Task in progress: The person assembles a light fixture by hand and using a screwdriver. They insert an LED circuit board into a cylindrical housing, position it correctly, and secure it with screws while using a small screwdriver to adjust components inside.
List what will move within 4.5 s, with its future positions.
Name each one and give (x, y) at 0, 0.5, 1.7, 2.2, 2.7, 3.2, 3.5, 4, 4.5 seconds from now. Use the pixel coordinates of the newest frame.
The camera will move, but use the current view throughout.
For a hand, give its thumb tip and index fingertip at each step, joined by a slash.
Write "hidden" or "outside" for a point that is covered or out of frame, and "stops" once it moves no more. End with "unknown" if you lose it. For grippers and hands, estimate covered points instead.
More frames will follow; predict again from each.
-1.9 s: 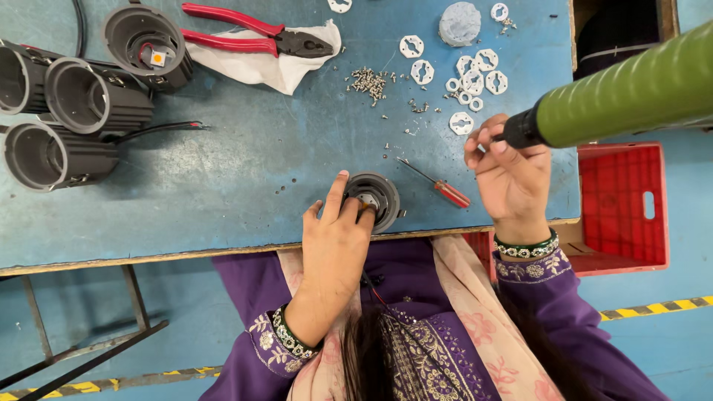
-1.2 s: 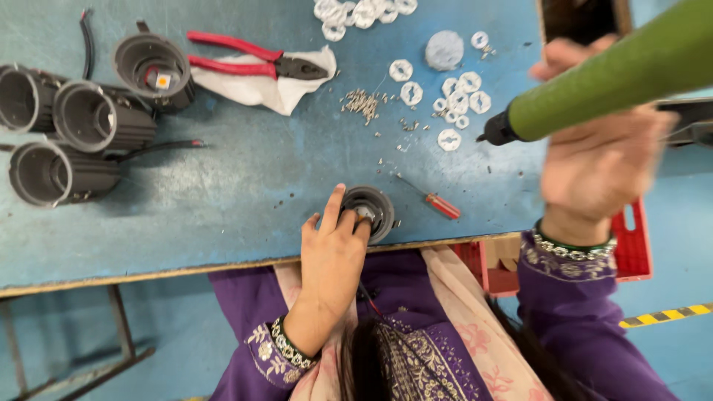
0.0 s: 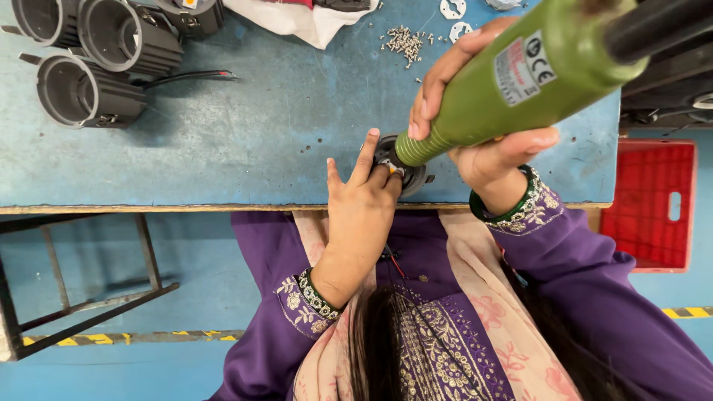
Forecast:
green electric screwdriver: (513, 84) (479, 90) (516, 62) (641, 108) (628, 68) (614, 26) stops
dark grey cylindrical light housing with LED board: (399, 167) (397, 167) (399, 169) (400, 170) (392, 181) (408, 194) (399, 190) stops
left hand: (390, 191)/(392, 183) (389, 187)/(388, 185) (387, 190)/(392, 181) (376, 214)/(417, 129) (417, 208)/(363, 147) (393, 245)/(381, 189) (368, 227)/(388, 184) (381, 206)/(389, 196) (381, 208)/(391, 195)
right hand: (564, 150)/(468, 38) (517, 152)/(443, 56) (606, 120)/(451, 30) outside/(643, 96) (424, 237)/(467, 166) (415, 231)/(399, 156) (408, 226)/(396, 152) (400, 227)/(385, 159) (404, 227)/(388, 156)

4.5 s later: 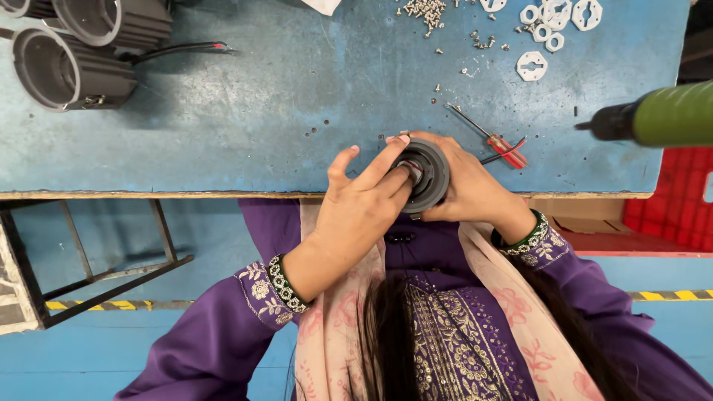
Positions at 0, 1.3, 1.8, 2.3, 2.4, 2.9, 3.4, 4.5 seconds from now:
dark grey cylindrical light housing with LED board: (416, 176) (432, 214) (367, 143) (335, 138) (337, 136) (339, 134) (345, 130) (427, 259)
left hand: (394, 194)/(405, 180) (444, 248)/(410, 171) (375, 176)/(352, 96) (295, 151)/(342, 113) (304, 148)/(357, 117) (346, 143)/(356, 124) (366, 161)/(339, 120) (431, 305)/(404, 236)
right hand: (416, 214)/(405, 137) (457, 206)/(454, 190) (441, 185)/(428, 179) (370, 203)/(370, 213) (371, 198)/(370, 209) (369, 199)/(382, 218) (378, 206)/(381, 222) (418, 240)/(416, 213)

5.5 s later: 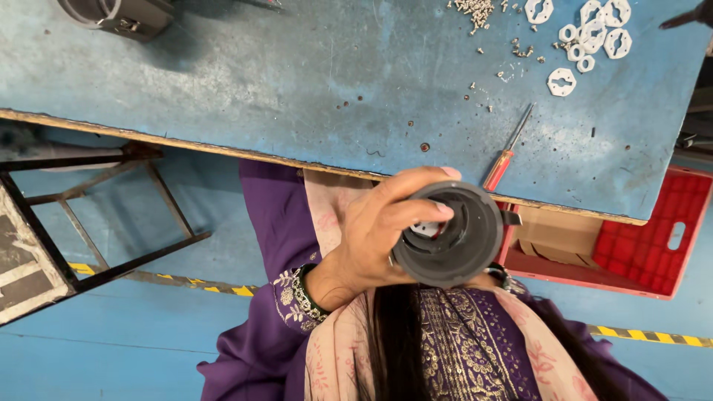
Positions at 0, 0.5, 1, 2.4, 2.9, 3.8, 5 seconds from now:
dark grey cylindrical light housing with LED board: (447, 233) (426, 155) (434, 167) (442, 171) (439, 174) (431, 182) (436, 181)
small red-handled screwdriver: (506, 155) (506, 155) (506, 155) (489, 205) (480, 209) (479, 202) (485, 192)
left hand: (471, 263)/(443, 205) (450, 197)/(439, 125) (439, 206)/(424, 125) (442, 194)/(438, 137) (413, 203)/(423, 174) (402, 188)/(406, 185) (409, 189)/(412, 187)
right hand: (420, 246)/(412, 230) (369, 205)/(361, 200) (477, 215)/(466, 217) (484, 198)/(522, 206) (469, 203)/(501, 216) (473, 200)/(500, 203) (472, 196)/(501, 198)

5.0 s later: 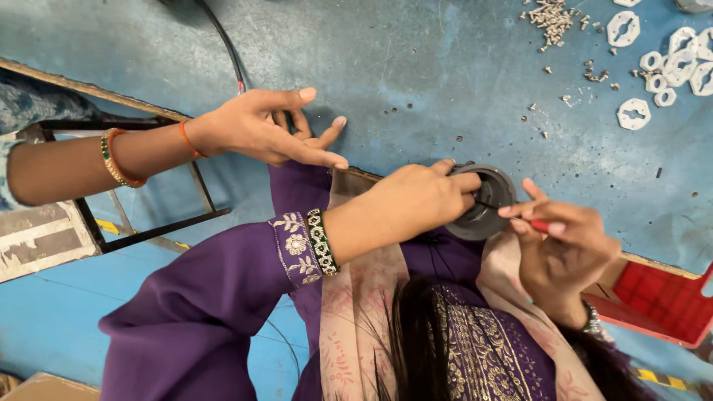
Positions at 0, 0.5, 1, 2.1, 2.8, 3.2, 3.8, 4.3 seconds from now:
dark grey cylindrical light housing with LED board: (478, 202) (485, 197) (491, 201) (485, 199) (490, 202) (489, 201) (486, 208) (459, 167)
small red-handled screwdriver: (526, 221) (603, 190) (580, 191) (574, 176) (582, 176) (577, 181) (575, 187) (566, 192)
left hand: (449, 205)/(452, 204) (453, 199)/(495, 178) (462, 207)/(468, 207) (447, 226)/(466, 211) (450, 228)/(473, 214) (448, 228)/(468, 214) (423, 176)/(449, 221) (420, 231)/(452, 200)
right hand: (515, 222)/(550, 228) (620, 182)/(658, 172) (585, 183)/(629, 173) (569, 176)/(597, 168) (582, 179)/(613, 170) (575, 184)/(610, 172) (570, 182)/(609, 176) (568, 185)/(614, 173)

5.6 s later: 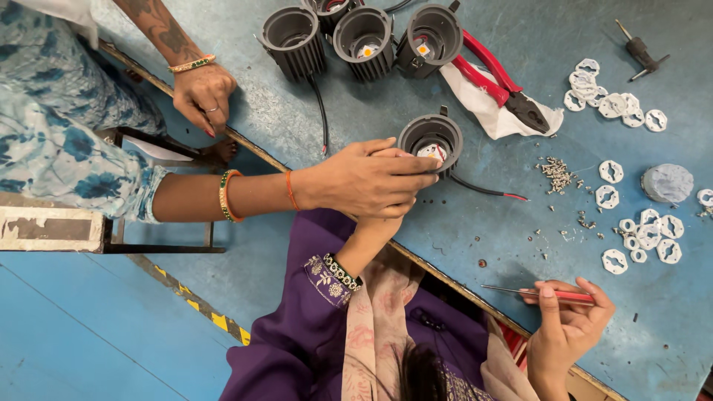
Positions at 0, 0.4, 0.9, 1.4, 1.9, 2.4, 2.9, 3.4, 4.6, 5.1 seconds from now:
dark grey cylindrical light housing with LED board: (430, 146) (431, 146) (422, 155) (437, 163) (504, 277) (500, 282) (488, 280) stops
small red-handled screwdriver: (544, 294) (549, 290) (539, 287) (540, 296) (584, 319) (626, 357) (541, 302) (533, 296) (519, 305) (517, 303)
left hand: (404, 181)/(412, 160) (414, 176)/(421, 169) (402, 184)/(411, 176) (429, 196)/(430, 180) (469, 286)/(483, 278) (470, 286)/(483, 277) (469, 283)/(464, 275) (461, 283)/(458, 277) (459, 280)/(471, 272) (466, 279)/(467, 272)
right hand: (547, 288)/(578, 287) (544, 285)/(574, 286) (540, 279)/(552, 282) (540, 292)/(570, 283) (604, 314)/(626, 312) (615, 346)/(678, 366) (523, 300)/(565, 298) (516, 292)/(549, 290) (505, 302)/(529, 308) (510, 294)/(533, 316)

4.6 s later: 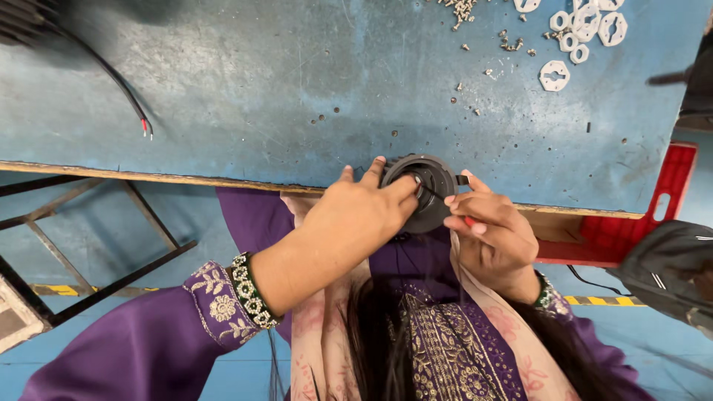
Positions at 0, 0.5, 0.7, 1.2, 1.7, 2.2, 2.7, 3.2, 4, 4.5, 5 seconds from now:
small red-handled screwdriver: (462, 216) (458, 217) (460, 228) (462, 234) (464, 236) (463, 234) (469, 228) (496, 229) (489, 210) (497, 205) (542, 187)
right hand: (450, 214)/(470, 222) (450, 205)/(477, 230) (448, 213)/(472, 244) (446, 213)/(477, 244) (447, 211)/(480, 246) (440, 214)/(478, 246) (451, 207)/(486, 240) (467, 206)/(495, 210) (488, 205)/(519, 207) (493, 202)/(530, 205) (560, 186)/(591, 196)

